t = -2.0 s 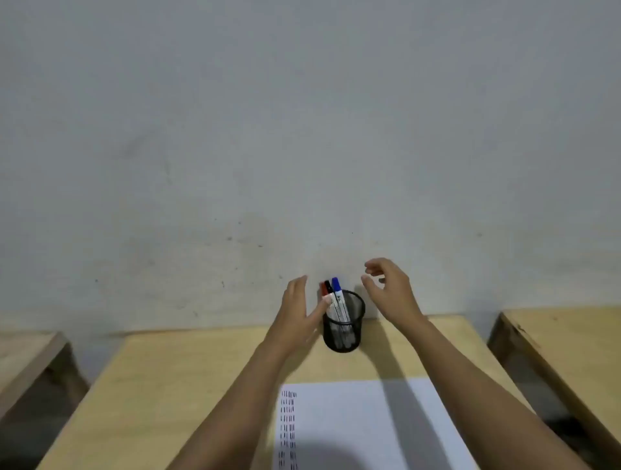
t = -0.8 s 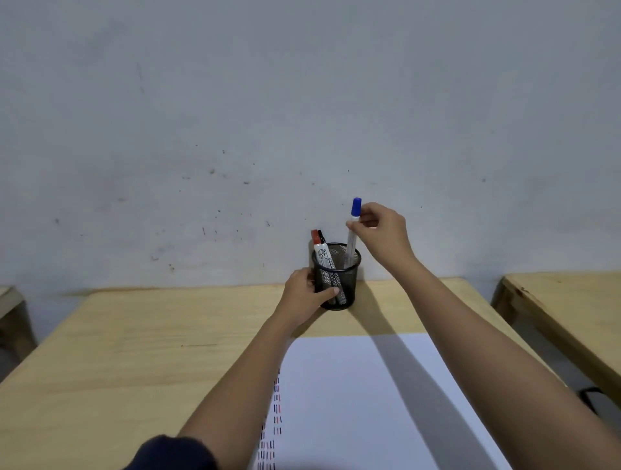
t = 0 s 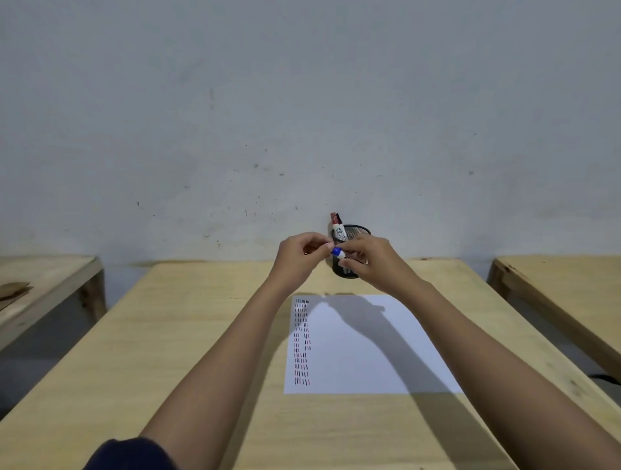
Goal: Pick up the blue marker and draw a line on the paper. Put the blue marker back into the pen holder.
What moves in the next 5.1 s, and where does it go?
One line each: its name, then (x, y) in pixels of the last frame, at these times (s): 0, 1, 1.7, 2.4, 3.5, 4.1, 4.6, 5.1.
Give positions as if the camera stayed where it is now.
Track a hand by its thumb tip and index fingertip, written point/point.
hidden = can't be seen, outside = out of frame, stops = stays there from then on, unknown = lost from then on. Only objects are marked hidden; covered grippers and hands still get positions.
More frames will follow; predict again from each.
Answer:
blue marker: (343, 254) (353, 266) (343, 272) (333, 275) (329, 277) (343, 272) (352, 269) (346, 271)
blue marker cap: (336, 252) (319, 268) (272, 301) (272, 304) (272, 304) (274, 308) (300, 281) (303, 281)
left hand: (330, 245)/(334, 247) (311, 264)/(317, 267) (272, 304)/(267, 309) (309, 328)/(302, 316) (309, 330)/(299, 308) (282, 302)/(277, 285) (299, 281)/(299, 277) (316, 278)/(316, 277)
right hand: (340, 257)/(331, 249) (345, 257)/(341, 263) (322, 278)/(329, 274) (311, 288)/(321, 284) (310, 290)/(321, 286) (327, 268)/(327, 272) (333, 266)/(332, 266) (326, 269)/(327, 273)

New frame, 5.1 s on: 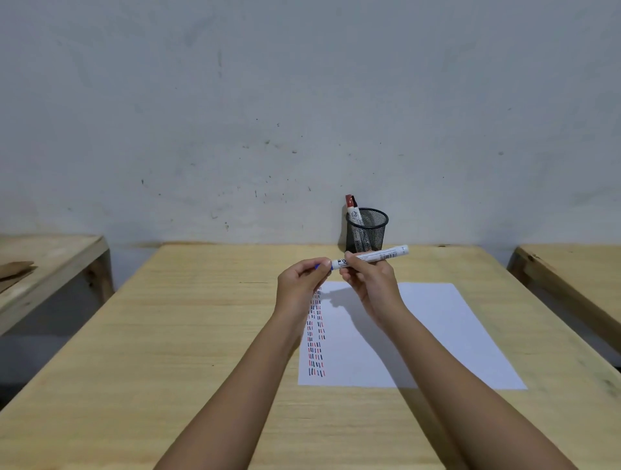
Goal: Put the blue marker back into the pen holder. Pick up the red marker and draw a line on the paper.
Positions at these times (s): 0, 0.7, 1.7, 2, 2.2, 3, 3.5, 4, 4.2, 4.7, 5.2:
blue marker: (367, 257) (332, 257) (383, 191) (373, 205) (371, 208) (366, 211) stops
red marker: (356, 218) (356, 218) (356, 218) (356, 218) (356, 218) (352, 210) (352, 211) (362, 210) (365, 194) (361, 215) (352, 222)
blue marker cap: (319, 266) (301, 236) (387, 175) (373, 190) (369, 195) stops
red marker cap: (349, 201) (349, 201) (349, 201) (349, 201) (349, 201) (351, 200) (350, 201) (362, 190) (368, 172) (351, 187) (329, 206)
left hand: (333, 263)/(333, 261) (309, 238)/(305, 228) (379, 238)/(361, 221) (375, 240)/(359, 223) (374, 241)/(359, 223) (373, 240)/(359, 222) (370, 241)/(358, 225) (367, 244)/(358, 232) (352, 232)/(352, 225) (359, 186)/(359, 188) (326, 194)/(329, 196)
right hand: (344, 254)/(345, 258) (354, 277)/(352, 267) (378, 191)/(380, 199) (370, 204)/(373, 206) (370, 211)/(370, 211) (358, 211)/(355, 209) (350, 205)/(355, 210) (361, 198)/(364, 202) (367, 180)/(368, 179) (355, 203)/(357, 202) (363, 228)/(362, 222)

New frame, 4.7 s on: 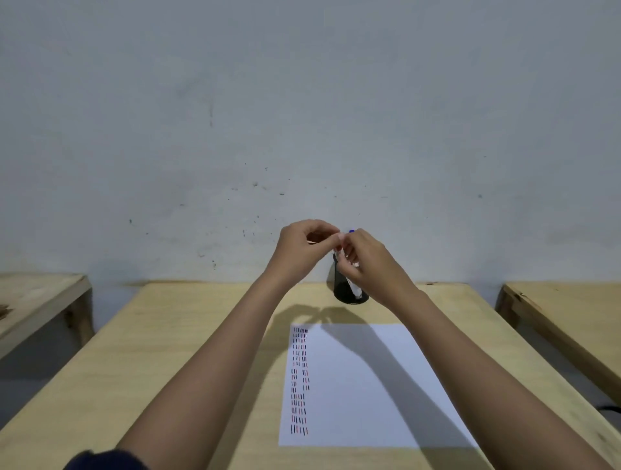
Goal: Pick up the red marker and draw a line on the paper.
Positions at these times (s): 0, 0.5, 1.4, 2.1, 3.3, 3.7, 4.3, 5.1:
red marker: (344, 262) (335, 270) (347, 285) (354, 293) (340, 308) (336, 307) (335, 307) (359, 308)
red marker cap: (335, 232) (312, 254) (302, 292) hidden (272, 326) (272, 326) (272, 326) (277, 323)
left hand: (341, 234)/(342, 236) (308, 244)/(311, 245) (299, 284)/(306, 293) (276, 326)/(275, 326) (303, 363)/(298, 339) (304, 366)/(298, 341) (304, 364)/(299, 339) (276, 326)/(278, 317)
right hand: (339, 250)/(341, 248) (346, 277)/(345, 270) (350, 276)/(342, 280) (345, 288)/(345, 290) (314, 319)/(326, 317) (313, 323)/(322, 317) (312, 324)/(323, 321) (343, 299)/(344, 302)

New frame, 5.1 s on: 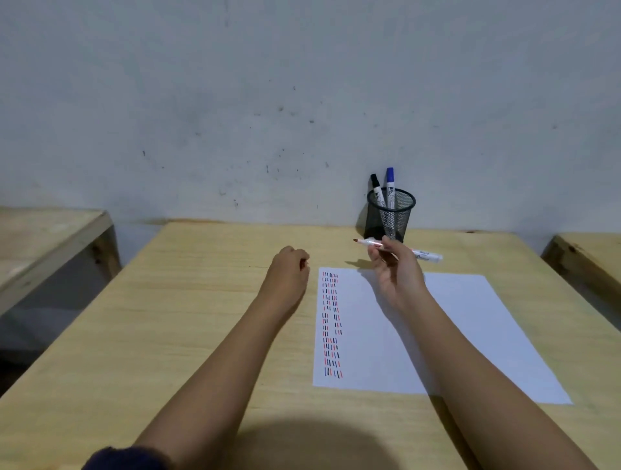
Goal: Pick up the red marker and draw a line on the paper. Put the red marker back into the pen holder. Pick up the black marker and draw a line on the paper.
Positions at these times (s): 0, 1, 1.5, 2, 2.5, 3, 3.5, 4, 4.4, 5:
red marker: (398, 249) (423, 235) (397, 235) (392, 237) (436, 151) (409, 184) (408, 183) (401, 183) (398, 166) (398, 166)
red marker cap: (307, 262) (369, 234) (348, 225) (381, 200) (453, 122) (414, 168) (414, 165) (403, 164) (397, 163) (397, 163)
left hand: (305, 265)/(307, 256) (364, 236)/(369, 230) (341, 225)/(345, 219) (377, 193)/(379, 188) (391, 222)/(375, 201) (401, 224)/(385, 197) (400, 225)/(384, 200) (401, 224)/(389, 198) (398, 228)/(384, 204) (396, 229)/(381, 206)
right hand: (380, 239)/(382, 242) (384, 229)/(386, 230) (391, 236)/(394, 228) (376, 243)/(377, 231) (423, 160)/(439, 143) (404, 183)/(407, 176) (404, 175)/(408, 174) (401, 178)/(409, 168) (383, 196)/(382, 194) (381, 193)/(382, 194)

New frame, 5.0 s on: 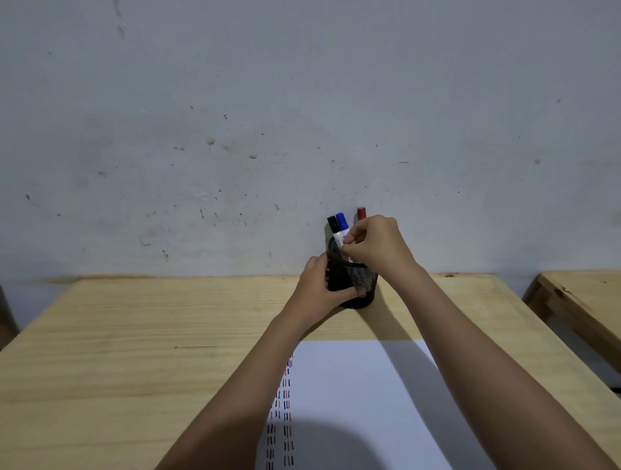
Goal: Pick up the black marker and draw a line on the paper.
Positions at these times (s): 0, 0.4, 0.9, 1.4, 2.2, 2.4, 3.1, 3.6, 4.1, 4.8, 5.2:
black marker: (341, 242) (339, 245) (364, 203) (347, 287) (357, 332) (344, 326) (362, 316) (371, 322) (342, 321) (331, 321) (330, 320)
black marker cap: (334, 224) (331, 229) (355, 168) (316, 266) (290, 332) (272, 337) (251, 349) (239, 356) (235, 367) stops
left hand: (364, 287)/(346, 257) (364, 287)/(346, 256) (328, 254)/(326, 238) (325, 268)/(334, 268) (286, 315)/(290, 327) (270, 313)/(277, 338) (239, 352)/(235, 357) (258, 339)/(247, 316) (295, 408)/(281, 375) (295, 410)/(282, 367) (295, 411)/(283, 363)
right hand: (343, 244)/(345, 244) (338, 252)/(343, 249) (358, 198)/(351, 193) (348, 284)/(334, 272) (339, 313)/(335, 321) (324, 314)/(317, 321) (349, 305)/(344, 309) (328, 318)/(340, 313) (311, 336)/(319, 337) (302, 340)/(311, 335) (303, 341)/(312, 336)

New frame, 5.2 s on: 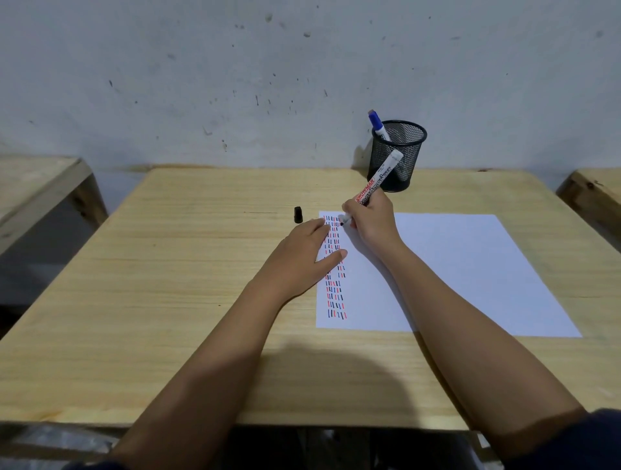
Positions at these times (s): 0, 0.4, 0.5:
black marker: (374, 185) (384, 188) (393, 192)
right hand: (349, 205)/(357, 199) (355, 199)/(363, 197) (361, 194)/(367, 194)

